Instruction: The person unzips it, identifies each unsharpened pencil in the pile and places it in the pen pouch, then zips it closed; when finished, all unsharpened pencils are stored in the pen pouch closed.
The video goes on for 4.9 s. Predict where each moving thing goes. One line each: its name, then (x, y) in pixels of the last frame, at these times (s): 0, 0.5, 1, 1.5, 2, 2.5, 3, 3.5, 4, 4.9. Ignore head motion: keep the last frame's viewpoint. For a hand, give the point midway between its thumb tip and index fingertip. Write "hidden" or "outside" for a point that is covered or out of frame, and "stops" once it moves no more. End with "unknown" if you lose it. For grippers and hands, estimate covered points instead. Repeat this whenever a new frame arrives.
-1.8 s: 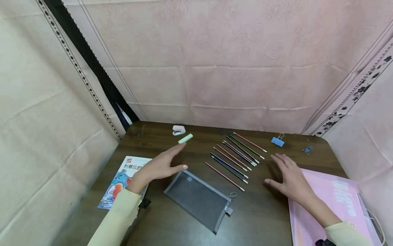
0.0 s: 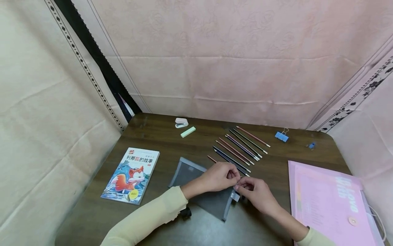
gray mesh pen pouch: (209, 196) (200, 175) (201, 178) (205, 174) (208, 168) (207, 166) (206, 171) (207, 172) (207, 171) (197, 186)
red unsharpened pencil: (214, 161) (214, 161) (214, 161) (214, 161) (214, 161) (214, 161) (214, 161) (214, 161) (220, 164) (227, 169)
left hand: (237, 179) (234, 176) (222, 171) (208, 161) (187, 148) (170, 136) (175, 150) (199, 166) (199, 166) (201, 172)
right hand: (234, 187) (234, 182) (230, 180) (232, 174) (236, 172) (235, 175) (231, 181) (228, 182) (228, 179) (223, 166)

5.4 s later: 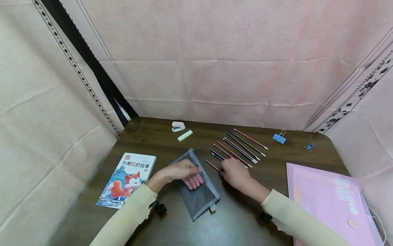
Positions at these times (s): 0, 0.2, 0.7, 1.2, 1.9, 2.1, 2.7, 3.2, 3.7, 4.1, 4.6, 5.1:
red unsharpened pencil: (222, 172) (223, 173) (222, 164) (212, 157) (205, 167) (203, 167) (186, 194) stops
blue unsharpened pencil: (219, 155) (219, 155) (219, 155) (219, 155) (219, 155) (219, 155) (219, 155) (219, 155) (225, 159) (226, 159) (226, 145) (223, 140)
right hand: (220, 173) (221, 173) (218, 162) (210, 158) (203, 165) (202, 165) (218, 150) (225, 154) (225, 159) (224, 159) (224, 151) (222, 147)

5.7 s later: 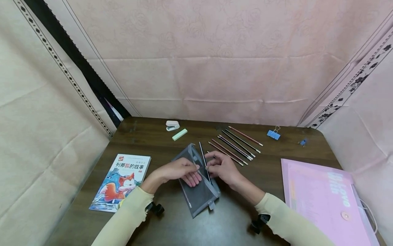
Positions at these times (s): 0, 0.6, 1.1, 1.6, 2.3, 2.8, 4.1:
red unsharpened pencil: (230, 152) (230, 152) (230, 152) (230, 152) (228, 153) (228, 151) (221, 145)
right hand: (204, 162) (202, 166) (210, 156) (227, 142) (226, 149) (226, 150) (219, 144)

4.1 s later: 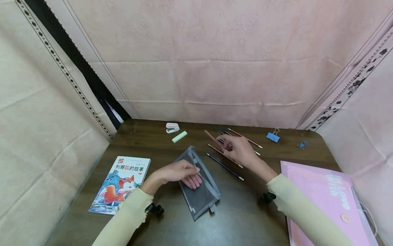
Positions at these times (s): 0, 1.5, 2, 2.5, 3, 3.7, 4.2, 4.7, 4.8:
red unsharpened pencil: (221, 146) (200, 166) hidden hidden hidden hidden hidden hidden hidden
right hand: (219, 146) (203, 166) (202, 165) (218, 150) (234, 135) (238, 142) stops

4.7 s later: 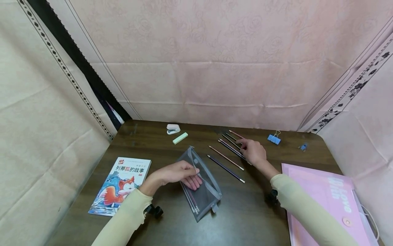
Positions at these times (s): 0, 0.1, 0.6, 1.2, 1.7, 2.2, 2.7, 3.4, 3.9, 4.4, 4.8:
dark green unsharpened pencil: (239, 146) (239, 146) (239, 145) (227, 140) (216, 156) (209, 166) (204, 172) hidden hidden hidden hidden
dark green unsharpened pencil: (234, 139) (234, 139) (234, 139) (234, 139) (234, 139) (234, 139) (234, 139) (234, 139) (234, 139) (234, 139) (247, 146)
right hand: (238, 146) (238, 147) (238, 144) (226, 142) (215, 154) (208, 166) (206, 173) (218, 157) (241, 135) (243, 140) (239, 142)

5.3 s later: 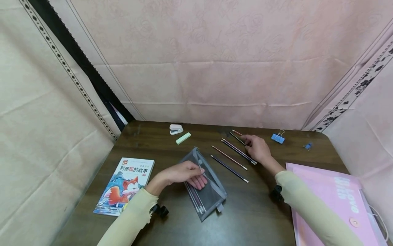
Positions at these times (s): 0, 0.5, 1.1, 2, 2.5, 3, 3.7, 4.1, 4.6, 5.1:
dark green unsharpened pencil: (246, 144) (246, 144) (245, 144) (227, 143) (210, 163) (206, 172) hidden hidden hidden hidden
right hand: (242, 143) (243, 142) (243, 143) (226, 139) (209, 160) (207, 168) (203, 146) (198, 146) (201, 144) (201, 144)

